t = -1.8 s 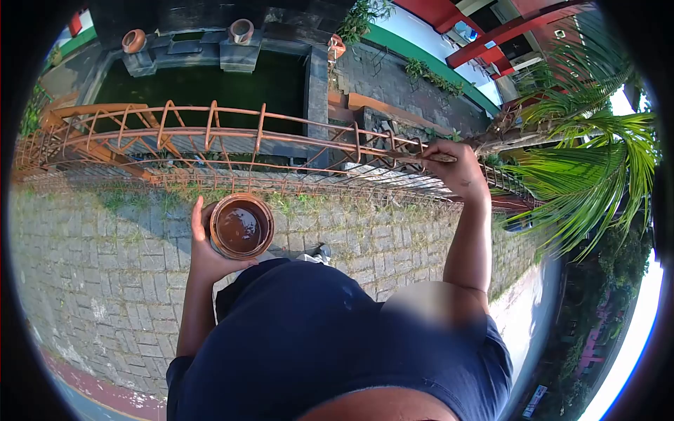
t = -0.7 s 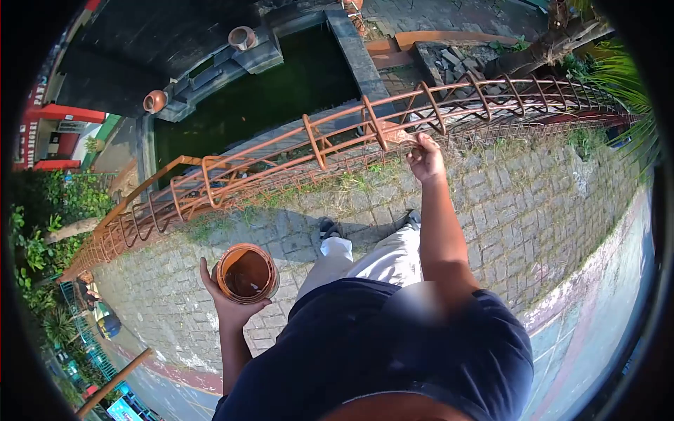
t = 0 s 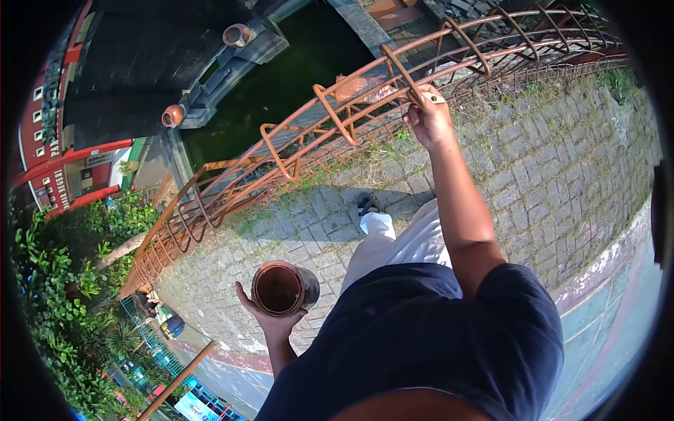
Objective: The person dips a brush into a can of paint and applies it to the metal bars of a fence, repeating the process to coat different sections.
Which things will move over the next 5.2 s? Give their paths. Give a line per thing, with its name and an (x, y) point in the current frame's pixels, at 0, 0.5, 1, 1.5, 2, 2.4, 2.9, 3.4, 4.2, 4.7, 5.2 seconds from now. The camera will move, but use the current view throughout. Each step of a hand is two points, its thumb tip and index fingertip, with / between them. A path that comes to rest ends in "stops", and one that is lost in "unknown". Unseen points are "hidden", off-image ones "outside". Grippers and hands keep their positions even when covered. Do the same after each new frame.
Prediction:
open can of brown paint: (283, 288) (280, 287) (262, 295) (242, 287) (236, 278) (236, 276) (241, 286) (272, 318) (290, 367) (293, 348) (455, 331)
wooden-handled paintbrush: (377, 92) (393, 112) (396, 108) (385, 149) (372, 152) (340, 198) (404, 145) (419, 153) (529, 249) (558, 284) (592, 228)
left hand: (307, 310)/(235, 283) (303, 312)/(230, 276) (284, 322)/(214, 284) (269, 313)/(204, 272) (252, 305)/(207, 256) (249, 302)/(210, 251) (258, 309)/(210, 271) (293, 346)/(218, 301) (316, 405)/(216, 349) (325, 360)/(245, 351) (475, 328)/(391, 366)
right hand: (410, 90)/(413, 91) (408, 115)/(415, 118) (419, 112)/(425, 116) (389, 155)/(398, 152) (379, 167)/(387, 164) (342, 202)/(351, 198) (427, 153)/(422, 151) (428, 150)/(430, 146) (545, 286)/(546, 281) (560, 288)/(563, 280) (594, 230)/(596, 226)

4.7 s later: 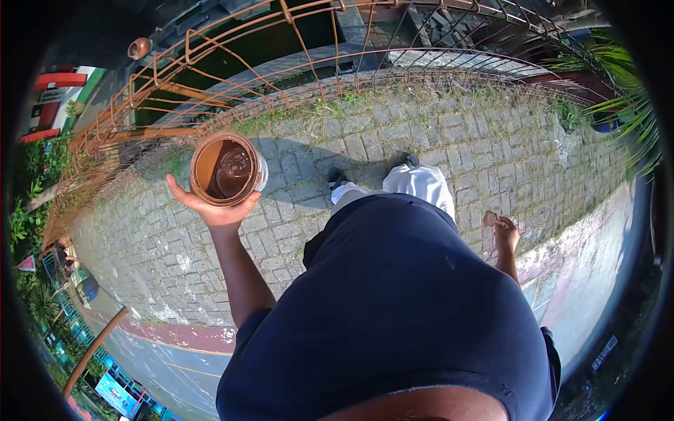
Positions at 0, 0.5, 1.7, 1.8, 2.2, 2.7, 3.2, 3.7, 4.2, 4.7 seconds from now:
open can of brown paint: (227, 169) (419, 124) (475, 99) (485, 101) (517, 112) (524, 115) (535, 115) (546, 120) (534, 114) (452, 87)
wooden-handled paintbrush: (495, 221) (525, 181) (577, 122) (594, 130) (543, 126) (558, 116) (575, 133) (572, 145) (574, 143) (517, 123)
left hand: (261, 194)/(168, 173) (434, 153)/(367, 107) (465, 126)/(470, 67) (469, 126)/(485, 65) (499, 131)/(535, 80) (506, 137)/(537, 86) (522, 136)/(540, 84) (530, 142)/(550, 86) (525, 141)/(531, 81) (457, 117)/(424, 49)
right hand: (497, 224)/(499, 218) (527, 182)/(529, 181) (581, 137)/(585, 128) (604, 150)/(608, 138) (550, 132)/(547, 124) (562, 127)/(560, 115) (581, 144)/(582, 135) (583, 171)/(581, 167) (582, 158)/(583, 156) (530, 136)/(529, 135)

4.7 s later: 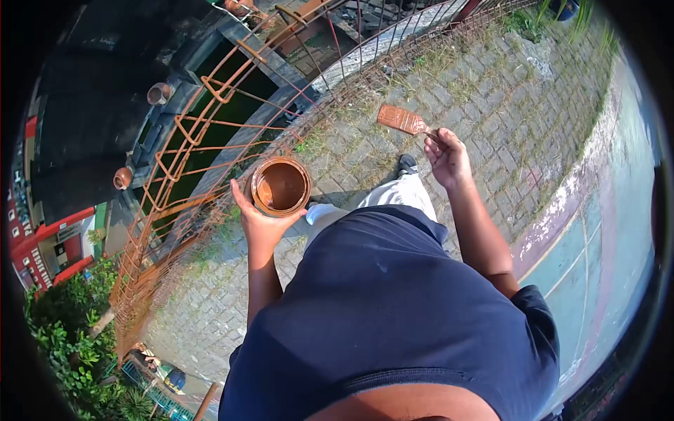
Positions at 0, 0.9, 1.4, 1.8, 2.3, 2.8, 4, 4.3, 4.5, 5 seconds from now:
open can of brown paint: (280, 186) (299, 179) (295, 180) (297, 193) (298, 201) (303, 207) stops
wooden-handled paintbrush: (417, 126) (349, 128) (332, 118) (335, 121) (341, 133) (328, 136) (324, 120) (317, 117) (320, 116) (323, 122)
left hand: (305, 209)/(229, 181) (308, 201)/(276, 165) (304, 199)/(278, 167) (305, 210)/(278, 180) (309, 213)/(279, 193) (309, 222)/(289, 196) stops
right hand: (443, 131)/(441, 129) (352, 130)/(353, 129) (332, 120)/(333, 119) (336, 122)/(337, 121) (343, 133)/(344, 133) (329, 137)/(330, 136) (324, 122)/(325, 120) (316, 119)/(318, 116) (317, 118)/(318, 116) (326, 122)/(327, 122)

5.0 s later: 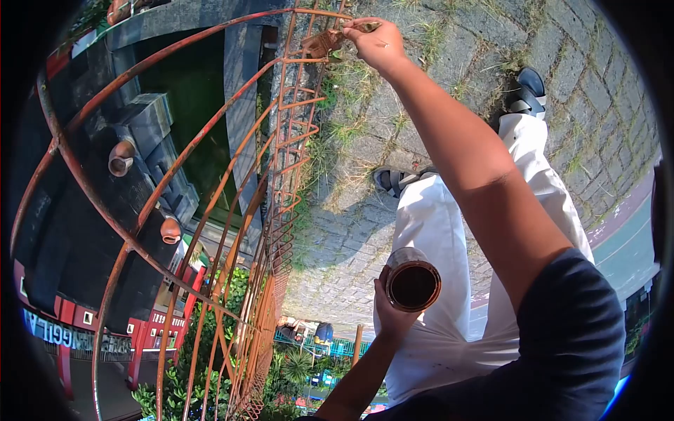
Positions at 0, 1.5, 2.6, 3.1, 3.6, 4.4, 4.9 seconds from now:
open can of brown paint: (411, 281) (418, 280) (423, 282) (423, 281) (423, 283) (399, 378) (399, 382)
wooden-handled paintbrush: (337, 37) (332, 59) (265, 153) (246, 187) (227, 342) hidden outside
left hand: (433, 301)/(376, 272) (433, 298)/(387, 272) (439, 297)/(391, 274) (440, 297)/(391, 271) (441, 298)/(399, 267) (435, 381)/(379, 356) (426, 390)/(374, 371)
right hand: (345, 31)/(347, 29) (339, 60)/(338, 55) (315, 142)/(303, 131) (292, 186)/(279, 165) (298, 340)/(272, 311) unknown

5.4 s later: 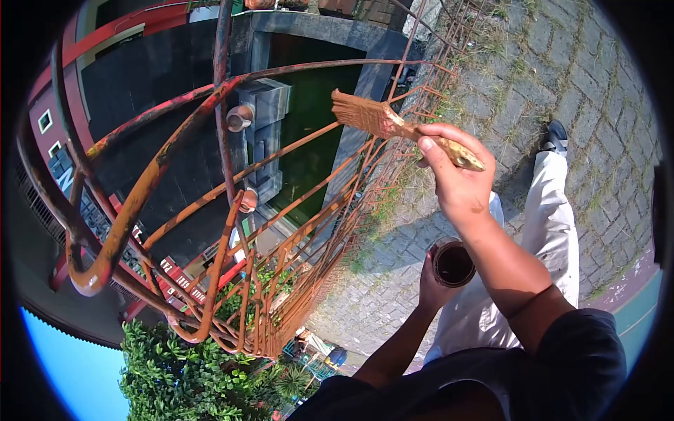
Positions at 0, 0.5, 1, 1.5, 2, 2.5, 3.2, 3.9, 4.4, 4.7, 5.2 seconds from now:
open can of brown paint: (453, 263) (452, 266) (452, 269) (459, 268) (455, 269) (455, 276) (434, 290) (448, 278) (446, 275) (449, 267) (450, 268)
wooden-handled paintbrush: (402, 127) (346, 167) (339, 178) (340, 125) (337, 200) (328, 189) (297, 306) (374, 151) (343, 244) (352, 172) (379, 85)
left hand: (468, 277)/(439, 244) (468, 280)/(434, 247) (468, 283)/(435, 252) (469, 283)/(436, 251) (466, 283)/(440, 252) (466, 290)/(435, 261) (449, 301)/(416, 272) (460, 293)/(427, 263) (461, 289)/(429, 253) stops
right hand: (421, 142)/(420, 127) (385, 173)/(376, 154) (384, 172)/(371, 155) (375, 108)/(363, 100) (388, 251)/(382, 253) (383, 241)/(346, 257) (335, 320)/(313, 333) (409, 167)/(405, 149) (410, 246)/(394, 227) (400, 194)/(395, 178) (447, 99)/(431, 81)

